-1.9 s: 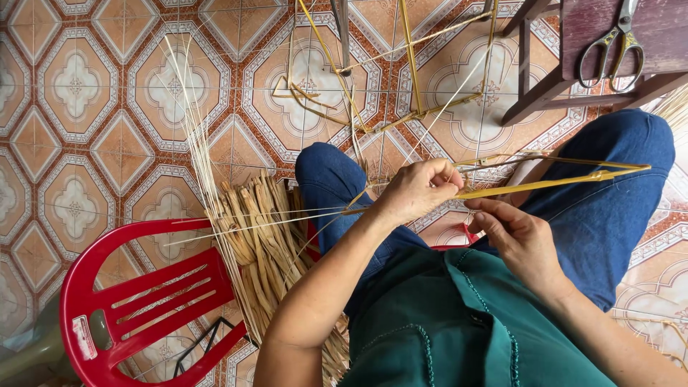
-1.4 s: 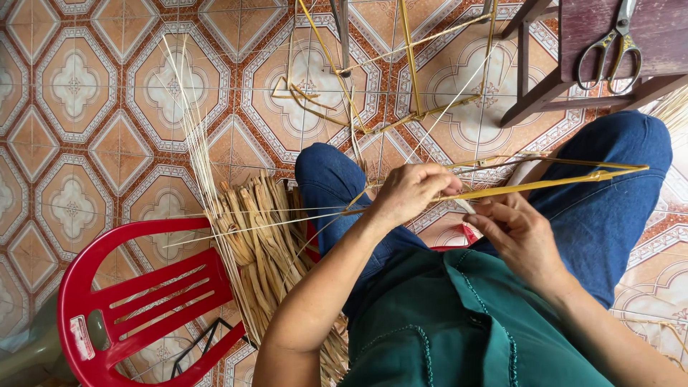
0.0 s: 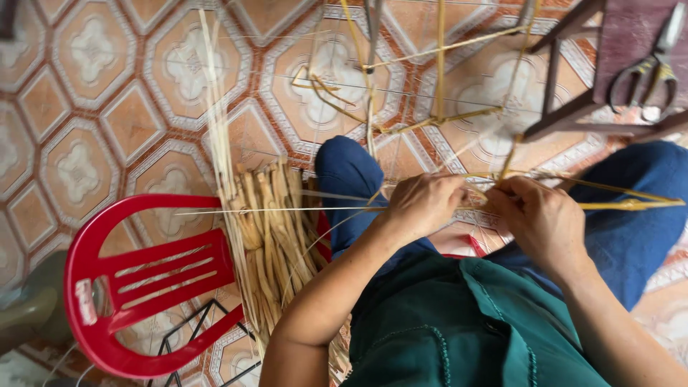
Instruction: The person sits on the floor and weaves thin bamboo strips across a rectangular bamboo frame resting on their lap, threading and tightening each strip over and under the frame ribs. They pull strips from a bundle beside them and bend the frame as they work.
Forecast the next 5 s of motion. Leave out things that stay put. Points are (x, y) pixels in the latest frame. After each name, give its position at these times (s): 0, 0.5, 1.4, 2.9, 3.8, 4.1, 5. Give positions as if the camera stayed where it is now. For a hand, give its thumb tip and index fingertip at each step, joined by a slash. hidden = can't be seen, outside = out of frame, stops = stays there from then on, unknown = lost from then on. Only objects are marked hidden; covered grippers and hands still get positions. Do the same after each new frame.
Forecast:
yellow rectangular frame: (527, 198) (506, 191) (505, 191) (524, 191) (521, 195) (524, 196) (514, 194)
thin pale bamboo strip: hidden hidden (198, 207) (429, 199) (429, 203) (434, 201) (425, 202)
short flat tan fibre strip: (507, 161) (526, 157) (524, 153) hidden hidden (495, 217) hidden
left hand: (466, 191)/(458, 187) (458, 211)/(458, 187) (210, 227)/(208, 225) (484, 198)/(489, 190) (482, 204)/(481, 200) (482, 205)/(491, 194) (489, 202)/(481, 194)
right hand: (490, 194)/(500, 191) (508, 194)/(517, 194) (505, 189)/(517, 190) (518, 176)/(520, 175) (489, 229)/(496, 211) (503, 231)/(500, 231) (534, 193)/(538, 185)

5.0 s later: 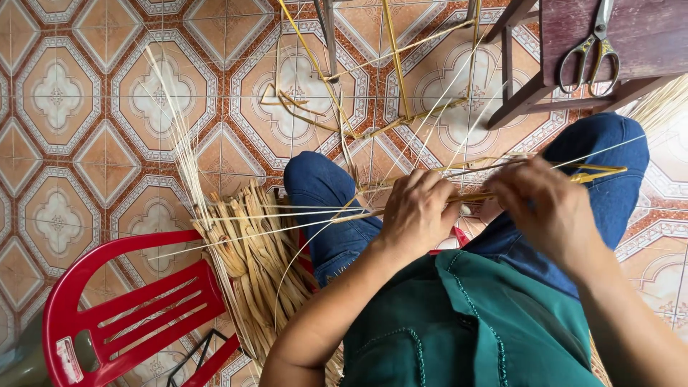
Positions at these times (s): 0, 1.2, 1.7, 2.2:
left hand: (456, 201)/(448, 194) (468, 189)/(461, 185) (468, 205)/(472, 194) (473, 206)/(478, 195)
right hand: (494, 188)/(496, 180) (482, 175)/(484, 167) (487, 219)/(491, 211) (487, 213)/(483, 211)

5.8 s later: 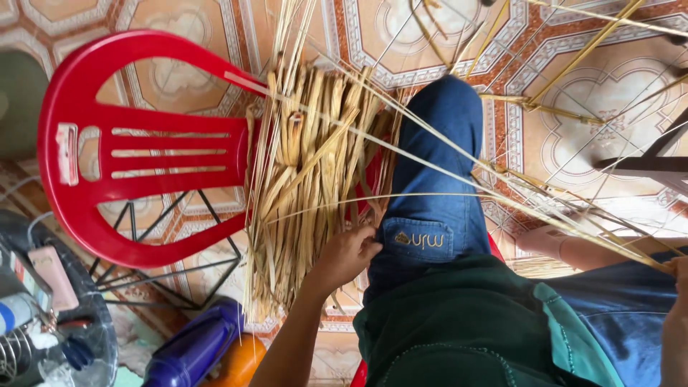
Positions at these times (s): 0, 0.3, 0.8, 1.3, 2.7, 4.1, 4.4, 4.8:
yellow rectangular frame: (623, 239) (643, 247) (654, 263) (621, 251) (632, 263) (666, 284) stops
long flat tan fibre strip: (312, 161) (312, 161) (312, 161) (312, 161) (304, 301) (525, 230) (543, 238) (561, 247)
left hand: (380, 247)/(372, 241) (353, 243)/(361, 243) (273, 154)/(273, 146) (298, 160)/(294, 152) (265, 153)/(284, 122) (656, 278)/(649, 267) (647, 274)/(647, 269) (647, 287)/(644, 275)
right hand: (683, 284)/(667, 279) outside (658, 270)/(666, 283) (668, 271)/(664, 273) (679, 276)/(679, 284) (661, 300)/(686, 284) outside outside

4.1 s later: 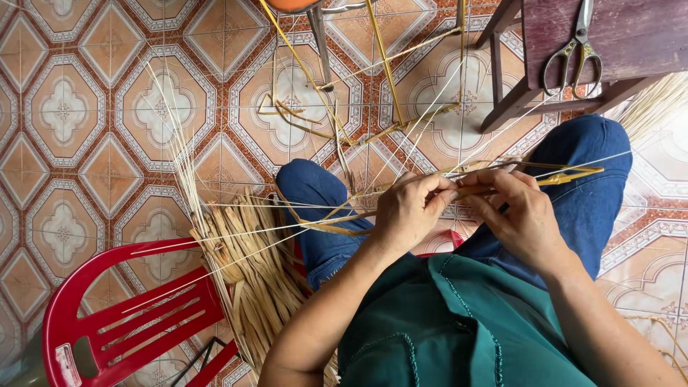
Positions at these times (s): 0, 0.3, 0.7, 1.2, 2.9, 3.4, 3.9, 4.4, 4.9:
long flat tan fibre strip: (371, 218) (389, 214) (409, 211) (424, 207) hidden (469, 198) (476, 197) (524, 201) (518, 204)
left hand: (454, 192)/(449, 187) (448, 193)/(454, 188) (460, 200)/(458, 193) (460, 199)/(459, 192) (459, 192)/(455, 187) (437, 192)/(456, 176) (457, 196)/(455, 190) stops
right hand: (469, 203)/(467, 184) (501, 187)/(500, 178) (618, 201)/(606, 197) (484, 207)/(461, 200) unknown

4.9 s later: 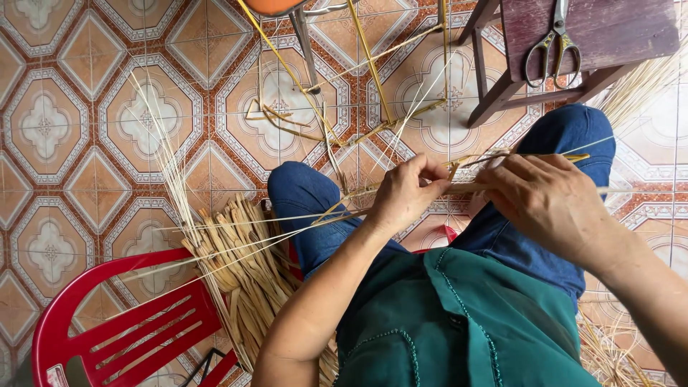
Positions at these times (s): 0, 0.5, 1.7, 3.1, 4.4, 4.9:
long flat tan fibre strip: (505, 188) (481, 102) (464, 225) (467, 198) (518, 90) (513, 107)
left hand: (448, 183)/(440, 179) (451, 183)/(433, 173) (441, 195)/(445, 186) (468, 170)/(465, 174) (471, 181)/(451, 174) (468, 183)/(452, 178)
right hand: (486, 196)/(487, 179) (447, 136)/(464, 127) (459, 236)/(461, 229) (470, 205)/(462, 206) (662, 107)/(593, 119) (482, 193)/(488, 158)

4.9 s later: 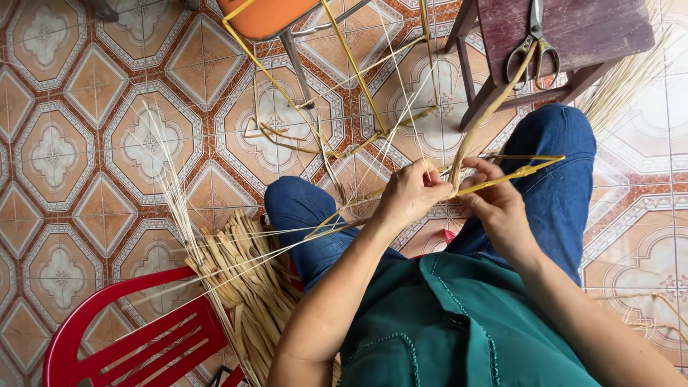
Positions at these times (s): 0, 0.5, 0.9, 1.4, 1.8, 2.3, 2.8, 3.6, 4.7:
yellow rectangular frame: (445, 191) (440, 194) (445, 194) (440, 189) (441, 184) (466, 171) (461, 172) stops
thin pale bamboo strip: hidden hidden hidden hidden hidden hidden (190, 240) (178, 246) (135, 270)
long flat tan fibre strip: (486, 113) (477, 215) (559, 133) (451, 112) (465, 92) (469, 95) (469, 93) (467, 90) (463, 90)
left hand: (450, 188)/(434, 184) (438, 182)/(422, 182) (456, 195)/(433, 186) (433, 171)/(420, 168) (417, 173)/(382, 128) (344, 212)/(339, 187) (196, 234)/(201, 232) (175, 242)/(172, 240) (31, 253)/(19, 244)
right hand: (464, 197)/(467, 163) (486, 224)/(484, 228) (556, 132)/(516, 133) (449, 184)/(458, 174) (451, 173)/(463, 166) (474, 156)/(480, 156) (474, 156)/(481, 158) (472, 155)/(478, 154) (469, 152)/(475, 153)

